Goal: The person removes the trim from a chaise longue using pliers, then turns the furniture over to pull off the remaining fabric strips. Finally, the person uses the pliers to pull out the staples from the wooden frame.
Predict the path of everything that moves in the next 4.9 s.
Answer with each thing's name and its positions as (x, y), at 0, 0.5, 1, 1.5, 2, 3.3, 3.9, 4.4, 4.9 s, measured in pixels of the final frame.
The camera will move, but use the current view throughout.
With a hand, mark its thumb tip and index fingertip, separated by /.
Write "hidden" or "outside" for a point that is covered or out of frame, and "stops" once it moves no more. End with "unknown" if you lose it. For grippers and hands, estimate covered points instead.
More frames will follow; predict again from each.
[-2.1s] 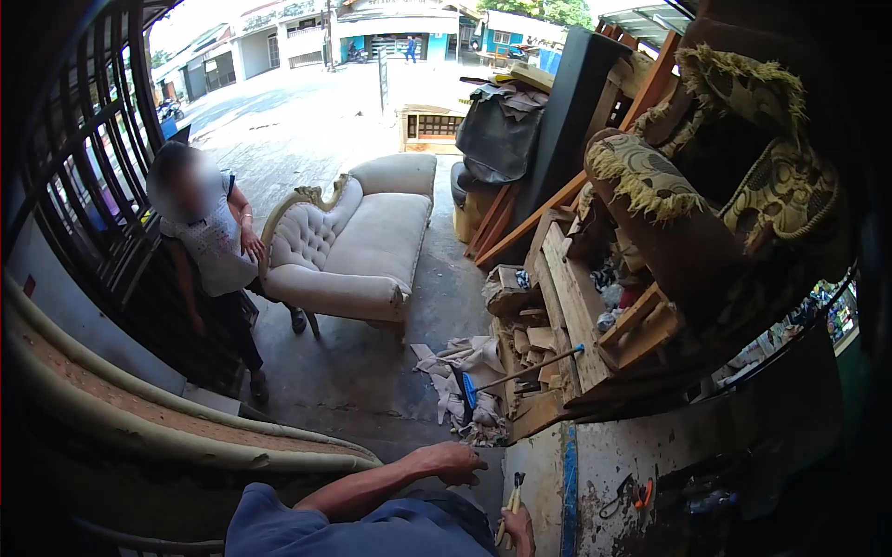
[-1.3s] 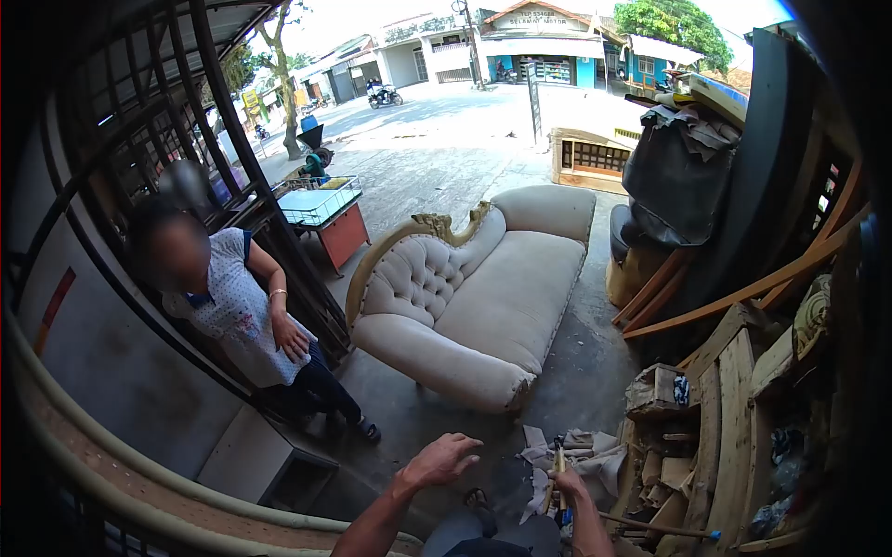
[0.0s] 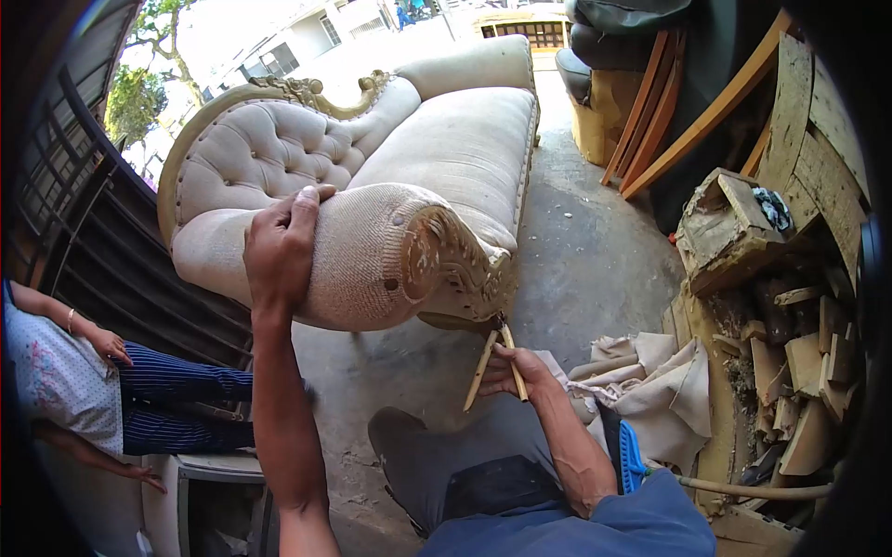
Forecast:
yellow-handled pliers: (499, 356) (498, 353) (500, 357) (499, 347) (498, 358) (508, 415) (505, 355) (492, 371) (505, 355)
studded fabric trim strip: hidden hidden hidden hidden hidden (483, 338) (480, 310) (484, 320) (486, 326)
left hand: (306, 186)/(326, 185) (303, 186)/(322, 186) (299, 189)/(319, 189) (297, 191)/(319, 190) (295, 195)/(316, 192) (290, 195)/(307, 195) (287, 190)/(307, 192) (289, 192)/(306, 190) (290, 199)/(312, 201)
right hand: (496, 339)/(482, 342) (493, 338)/(481, 341) (492, 347)/(486, 349) (505, 330)/(484, 330) (489, 336)/(485, 342) (493, 415)/(495, 401) (504, 363)/(511, 324) (487, 379)/(496, 365) (503, 353)/(506, 341)

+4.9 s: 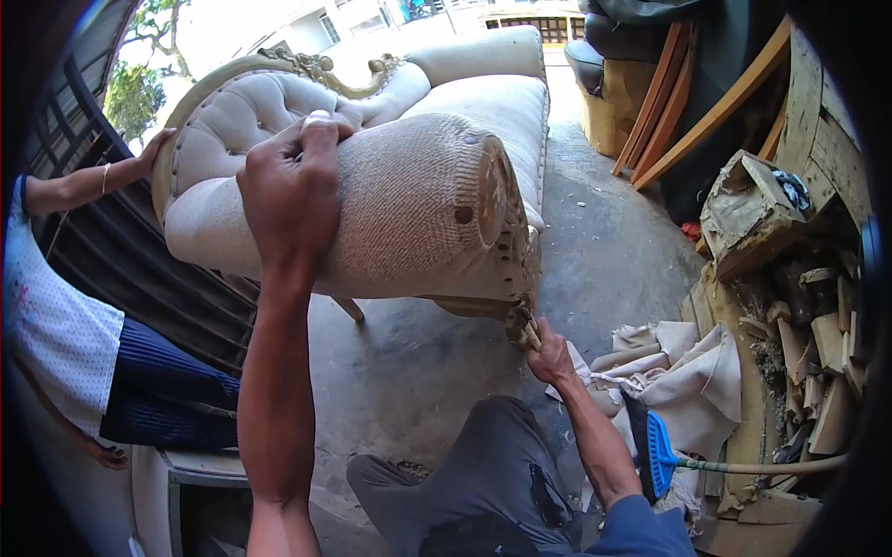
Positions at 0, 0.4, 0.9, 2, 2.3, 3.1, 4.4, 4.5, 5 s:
yellow-handled pliers: (535, 341) (528, 325) (528, 344) (528, 380) (513, 401) (573, 398) (531, 368) (530, 347) (529, 318)
studded fabric trim strip: (514, 309) (513, 302) (516, 310) (511, 340) (505, 351) (513, 318) (506, 339) (507, 336) (507, 343)
left hand: (320, 115)/(342, 129) (318, 112)/(343, 125) (319, 113)/(338, 117) (321, 118)/(336, 123) (305, 208)/(298, 176) (511, 322)/(520, 339) (501, 351)/(504, 356) (505, 347)/(511, 349) (495, 362)/(495, 365)
right hand: (533, 338)/(536, 325) (522, 322)/(526, 309) (520, 341)/(529, 315) (518, 370)/(526, 349) (497, 393)/(505, 374) (555, 391)/(558, 378) (513, 346)/(514, 322) (506, 329)/(504, 309) (512, 289)/(516, 283)

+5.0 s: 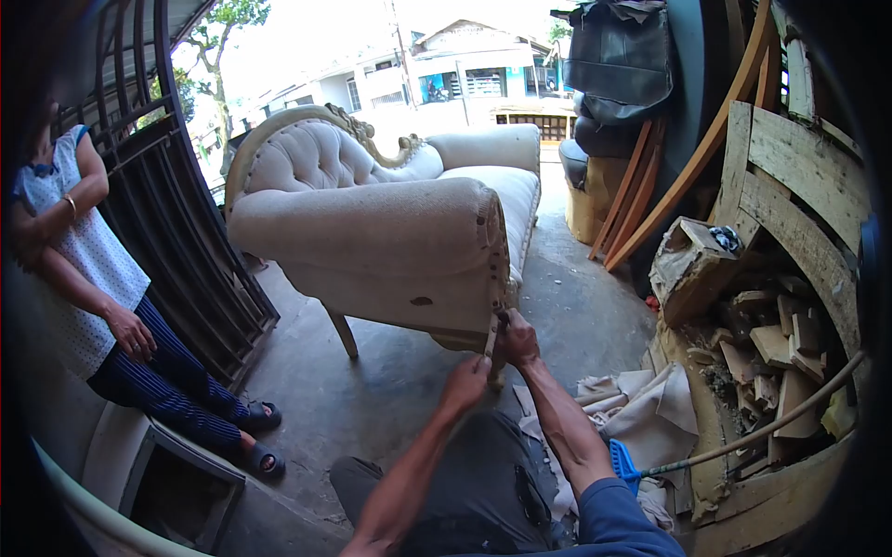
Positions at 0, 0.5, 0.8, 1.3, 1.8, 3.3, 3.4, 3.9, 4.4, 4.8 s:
yellow-handled pliers: (507, 334) (507, 350) (508, 339) (507, 335) (511, 307) (476, 318) (488, 337) (512, 306) (522, 296) (494, 354)
studded fabric trim strip: (492, 334) (484, 332) (479, 325) (477, 325) (477, 330) (463, 306) (470, 312) (498, 291) (496, 289) (481, 291)
left hand: (482, 353)/(480, 362) (478, 350)/(479, 365) (470, 348)/(472, 365) (467, 362)/(470, 372) (465, 368)/(464, 379) (403, 189)/(410, 182) (401, 194)/(408, 185) stops
right hand: (496, 311)/(499, 308) (488, 322)/(490, 323) (490, 306)/(493, 314) (495, 314)/(502, 308) (499, 298)/(506, 286) (467, 270)/(464, 278) (470, 281)/(471, 291) (503, 304)/(513, 293) (502, 290)/(511, 283) (478, 332)/(475, 330)

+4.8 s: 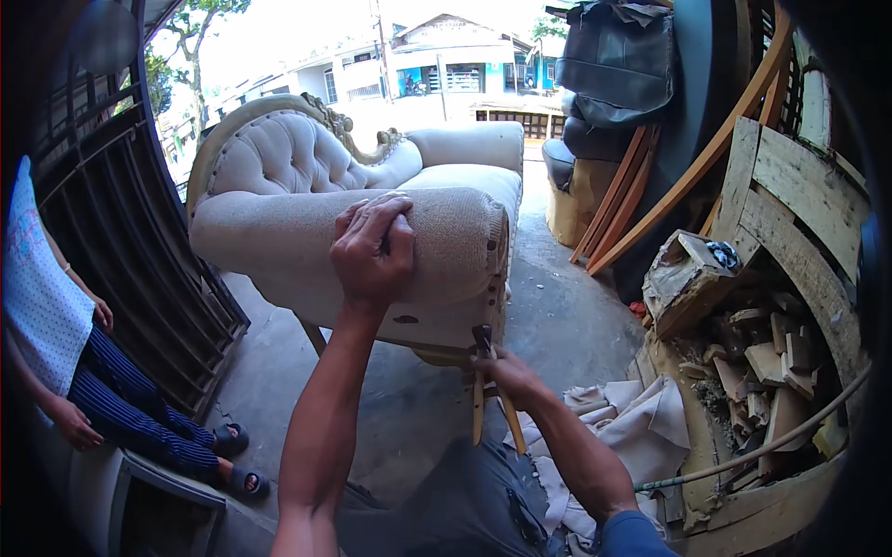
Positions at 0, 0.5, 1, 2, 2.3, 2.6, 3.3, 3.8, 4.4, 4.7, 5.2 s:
yellow-handled pliers: (491, 382) (469, 350) (492, 369) (521, 322) (514, 470) (538, 456) (497, 362) (504, 351) (490, 352) (477, 367) (511, 345)
studded fabric trim strip: (493, 304) (493, 304) (476, 343) (492, 326) (499, 338) (492, 317) (484, 323) (491, 330) (480, 324) (478, 314) (492, 332)
left hand: (396, 212)/(405, 198) (392, 213)/(399, 200) (383, 225)/(393, 211) (388, 222)/(398, 208) (458, 320)/(442, 303) (504, 312)/(495, 315) (483, 314)/(482, 304) (483, 327)/(483, 311) (476, 322)/(479, 307) (473, 317)/(482, 295) (486, 329)/(484, 314)
right hand: (473, 359)/(469, 354) (464, 299)/(464, 302) (478, 315)/(480, 325) (512, 317)/(514, 309) (509, 441)/(513, 447) (528, 450)/(531, 446) (475, 334)/(508, 311) (491, 334)/(504, 317) (475, 335)/(509, 310) (462, 333)/(511, 307) (502, 338)/(513, 305)

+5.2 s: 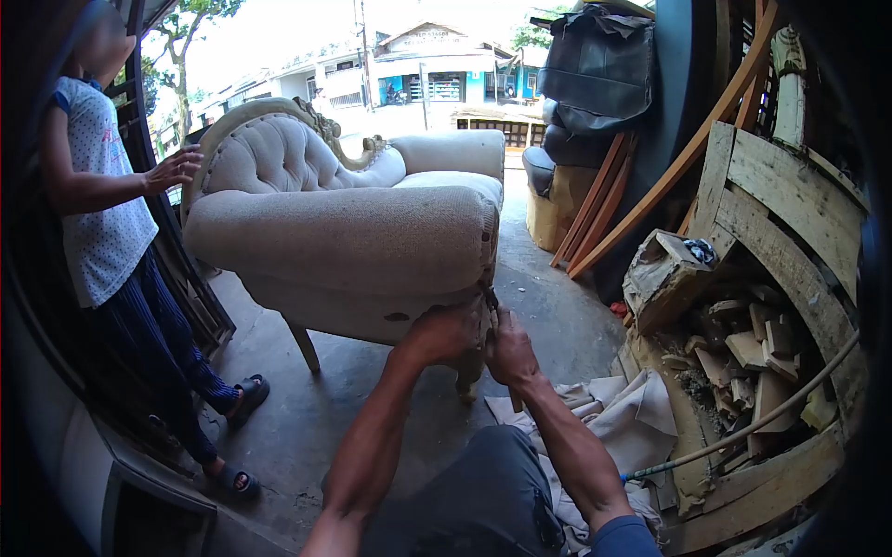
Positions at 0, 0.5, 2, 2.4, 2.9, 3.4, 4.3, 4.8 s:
yellow-handled pliers: (500, 337) (491, 345) (495, 334) (497, 327) (496, 314) (496, 313) (500, 298) (495, 295)
studded fabric trim strip: (484, 323) (476, 322) (482, 308) (480, 314) (481, 317) (476, 319) (492, 303) (487, 308)
left hand: (477, 321)/(475, 308) (470, 315)/(467, 307) (473, 330)/(467, 327) (474, 333)/(469, 330) (471, 332)/(464, 332) (463, 335)/(455, 338) (486, 305)/(477, 277) (478, 282)/(479, 272)
right hand: (492, 331)/(502, 299) (480, 333)/(501, 295) (483, 316)/(501, 283) (486, 315)/(497, 296) (489, 312)/(490, 288) (487, 309)/(497, 290) (488, 300)/(514, 271) (494, 308)/(505, 271)

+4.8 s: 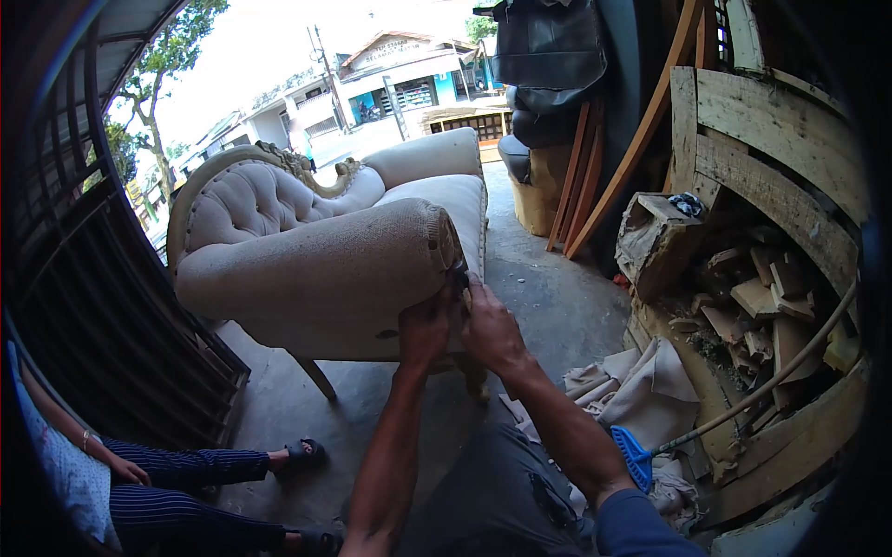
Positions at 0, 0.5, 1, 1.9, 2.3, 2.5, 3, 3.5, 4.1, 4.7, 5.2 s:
yellow-handled pliers: (467, 297) (469, 292) (469, 313) (468, 286) (471, 313) (477, 363) (444, 365) (435, 374) (429, 388) (426, 379) (426, 381)
studded fabric trim strip: (457, 312) (449, 329) (455, 321) (453, 316) (447, 327) (428, 309) (418, 306) stops
left hand: (445, 287)/(447, 277) (447, 291)/(449, 278) (448, 314)/(446, 301) (437, 319)/(440, 312) (434, 327)/(424, 325) (427, 324)/(424, 322) (412, 305)/(412, 316) (409, 305)/(412, 319) (421, 322)/(418, 318) stops
right hand: (468, 310)/(473, 271) (469, 301)/(476, 283) (474, 319)/(463, 298) (480, 283)/(477, 269) (474, 328)/(466, 290) (455, 345)/(457, 320) (424, 329)/(415, 324) (419, 332)/(411, 346) (413, 359)/(400, 364) (420, 346)/(401, 340) (419, 343)/(398, 346)

